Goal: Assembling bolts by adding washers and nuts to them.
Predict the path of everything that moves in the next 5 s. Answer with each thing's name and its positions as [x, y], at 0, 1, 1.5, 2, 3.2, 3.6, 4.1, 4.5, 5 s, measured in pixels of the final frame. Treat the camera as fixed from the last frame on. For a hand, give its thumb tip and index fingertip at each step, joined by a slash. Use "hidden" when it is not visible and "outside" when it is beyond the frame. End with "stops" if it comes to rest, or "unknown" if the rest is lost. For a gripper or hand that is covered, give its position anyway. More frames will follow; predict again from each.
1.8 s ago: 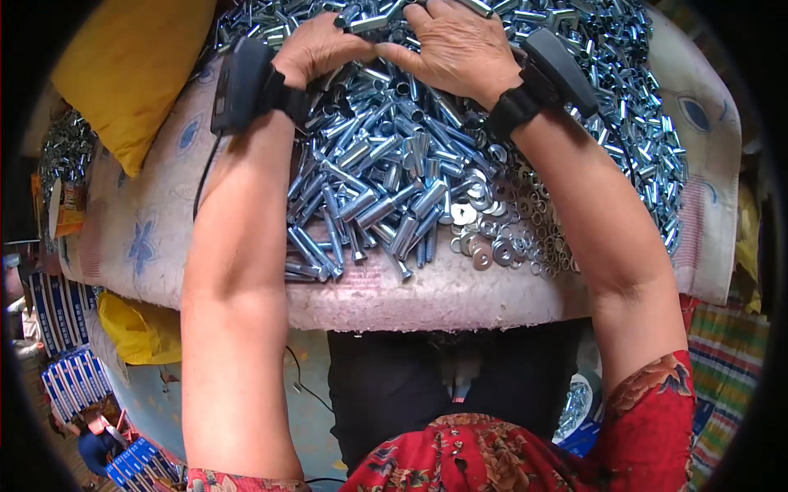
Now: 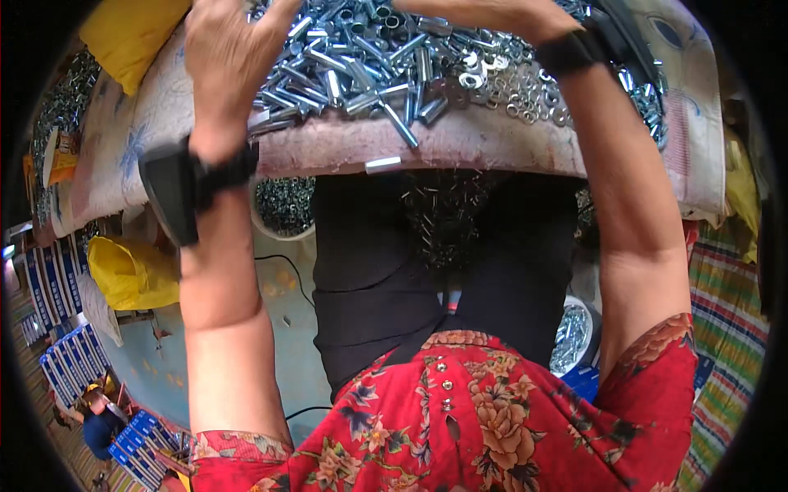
steel bolt: hidden hidden [414, 224] [446, 250] [454, 238] [434, 238] [454, 264] [439, 277] [419, 298]
wide metal sleeve: hidden hidden [450, 184] [474, 240] [450, 248] [431, 246] [450, 271] [436, 284] [416, 305]
left hand: [284, 2]/outside [377, 138]/[397, 119] [409, 236]/[416, 225] [442, 265]/[443, 249] [448, 260]/[452, 233] [431, 255]/[435, 232] [450, 276]/[455, 258] [436, 288]/[440, 273] [417, 315]/[420, 292]
right hand: [405, 2]/outside [440, 123]/[437, 108] [460, 197]/[452, 170] [494, 242]/[472, 221] [542, 133]/[544, 124] [534, 398]/[533, 411] [429, 460]/[425, 465] [452, 445]/[449, 450] [500, 430]/[496, 430]

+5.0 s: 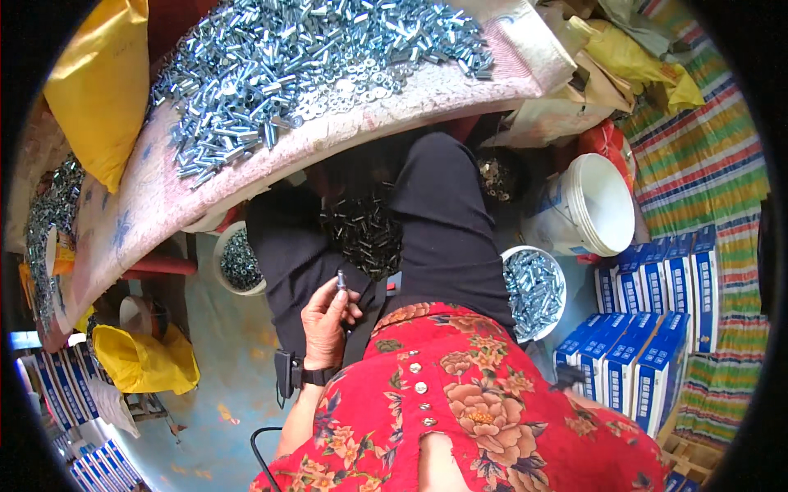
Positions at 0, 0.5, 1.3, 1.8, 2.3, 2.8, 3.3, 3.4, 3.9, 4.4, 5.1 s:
steel bolt: [341, 280] [293, 301] [203, 340] [287, 186] [358, 147] [348, 171] [336, 155] [335, 152] [346, 156] [335, 152] [328, 151]
slim metal sleeve: hidden hidden hidden [400, 62] [372, 113] [357, 127] [343, 139] [345, 135] [356, 135] [336, 150] [329, 148]
left hand: [343, 294]/[343, 277] [86, 385]/[83, 363] [196, 343]/[207, 341] [283, 189]/[295, 190] [348, 158]/[357, 150] [349, 183]/[351, 157] [333, 162]/[340, 150] [334, 159]/[341, 147] [337, 163]/[349, 156] [326, 163]/[338, 157] [319, 162]/[330, 156]
right hand: [508, 399]/[506, 403] [499, 255]/[496, 249] [414, 64]/[424, 59] [403, 60]/[401, 56] [380, 115]/[377, 103] [352, 158]/[371, 151] [346, 134]/[350, 133] [354, 122]/[356, 122] [352, 142]/[353, 138] [378, 103]/[381, 92] [395, 97]/[398, 93]

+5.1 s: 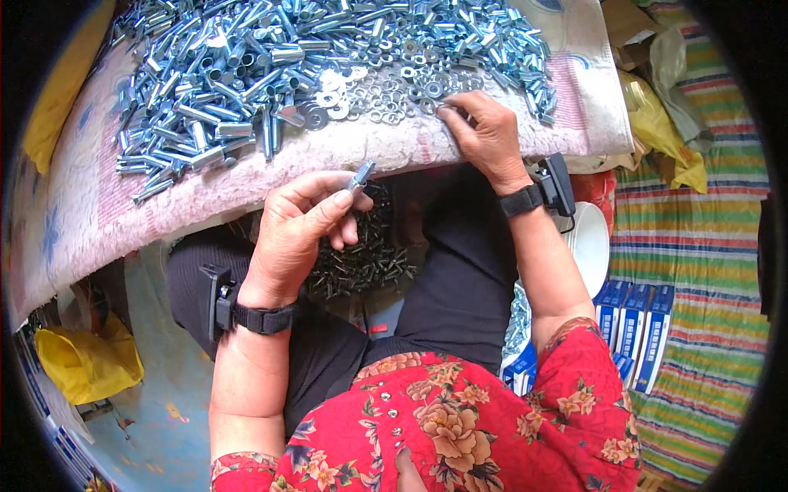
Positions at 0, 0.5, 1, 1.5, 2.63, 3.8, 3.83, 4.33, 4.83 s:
steel bolt: [359, 178] [362, 176] [360, 177] [363, 177] [363, 174] [391, 197] [392, 195] [395, 177] [390, 181]
flat steel washer: hidden hidden hidden hidden [384, 102] [397, 194] [398, 192] [394, 178] [389, 182]
left hand: [347, 196]/[359, 185] [347, 196]/[360, 181] [346, 197]/[360, 181] [348, 194]/[361, 182] [348, 193]/[361, 178] [388, 211]/[397, 190] [387, 212]/[397, 189] [387, 194]/[394, 179] [383, 197]/[390, 186]
right hand: [447, 111]/[451, 107] [416, 119]/[418, 112] [436, 96]/[452, 107] [427, 105]/[439, 114] [388, 97]/[399, 101] [396, 188]/[400, 180] [394, 188]/[398, 181] [463, 106]/[482, 107] [481, 111]/[478, 95]

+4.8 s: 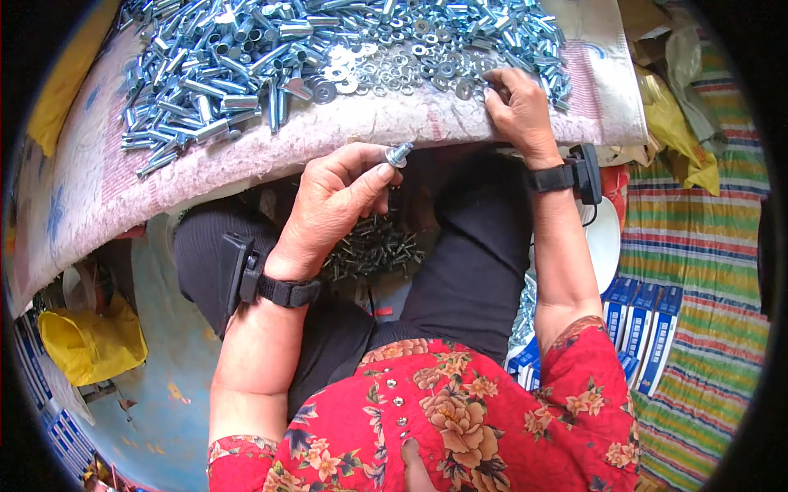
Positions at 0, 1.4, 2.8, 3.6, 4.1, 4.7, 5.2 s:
steel bolt: [398, 156] [375, 158] hidden hidden hidden hidden hidden
flat steel washer: [396, 157] [373, 161] hidden hidden hidden hidden hidden
steel hex nut: [489, 86] [379, 150] hidden hidden hidden hidden hidden
metal sleeve: hidden hidden [289, 98] [288, 117] [320, 122] [384, 197] [376, 176]
steel bolt: hidden hidden hidden [368, 128] [381, 142] [379, 186] [371, 165]
left hand: [389, 172]/[398, 162] [365, 175]/[375, 164] [299, 100]/[282, 92] [274, 127]/[288, 97] [308, 129]/[324, 105] [375, 201]/[391, 180] [364, 173]/[381, 158]
right hand: [492, 92]/[489, 76] [352, 373]/[314, 309] [376, 161]/[385, 154] [406, 138]/[402, 123] [408, 159]/[417, 142] [378, 229]/[411, 153] [457, 73]/[458, 71]

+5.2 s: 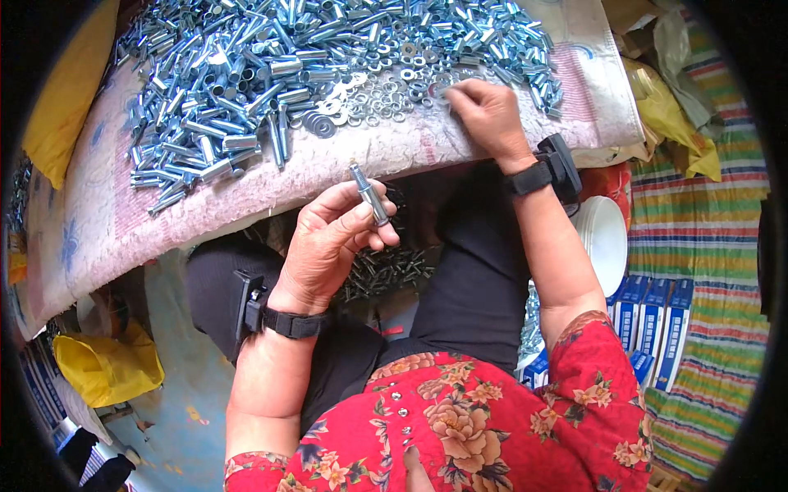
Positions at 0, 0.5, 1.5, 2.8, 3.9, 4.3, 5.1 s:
metal sleeve: [374, 205] [375, 209] [401, 206] [382, 191] hidden hidden hidden
steel bolt: [369, 196] [371, 200] [402, 199] [384, 178] [397, 207] [396, 214] [400, 250]
flat steel washer: hidden [457, 98] [408, 185] [384, 180] [397, 209] [396, 215] [400, 252]
steel hex nut: hidden hidden hidden hidden [405, 197] [399, 215] [402, 250]
left hand: [363, 204]/[379, 187] [367, 212]/[381, 192] [400, 220]/[406, 197] [382, 204]/[388, 181] [394, 223]/[405, 214] [394, 227]/[398, 217] [400, 267]/[407, 253]
right hand: [447, 93]/[448, 90] [461, 101]/[464, 102] [419, 194]/[406, 183] [412, 96]/[423, 86] [412, 208]/[414, 196] [392, 207]/[431, 203] [405, 234]/[424, 231]

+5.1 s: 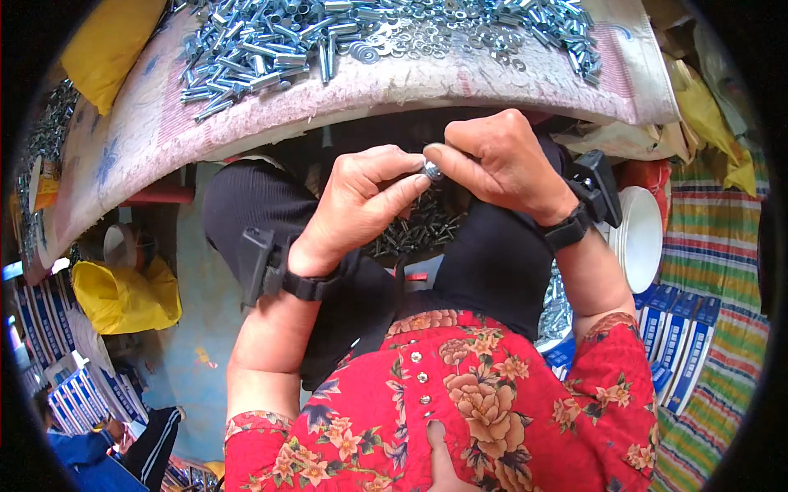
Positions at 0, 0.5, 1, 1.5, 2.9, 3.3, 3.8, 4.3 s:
steel bolt: [430, 170] [411, 169] [444, 215] hidden hidden hidden hidden hidden
flat steel washer: [430, 171] [411, 174] hidden hidden hidden hidden hidden hidden
steel hex nut: [432, 169] [414, 160] hidden hidden hidden hidden hidden hidden
metal sleeve: hidden hidden hidden hidden outside [310, 101] [373, 161] [368, 157]
steel bolt: hidden hidden hidden hidden [357, 37] [405, 59] [430, 125] [414, 177]
left hand: [428, 185]/[437, 175] [403, 192]/[415, 183] [438, 234]/[432, 217] [265, 95]/[268, 80] outside [324, 117]/[304, 95] [380, 173]/[376, 147] [370, 165]/[365, 136]
right hand: [435, 151]/[456, 154] [474, 207]/[460, 153] [442, 189]/[463, 206] [393, 113]/[396, 93] [355, 36]/[371, 18] [420, 52]/[425, 31] [447, 124]/[459, 97] [437, 201]/[429, 177]

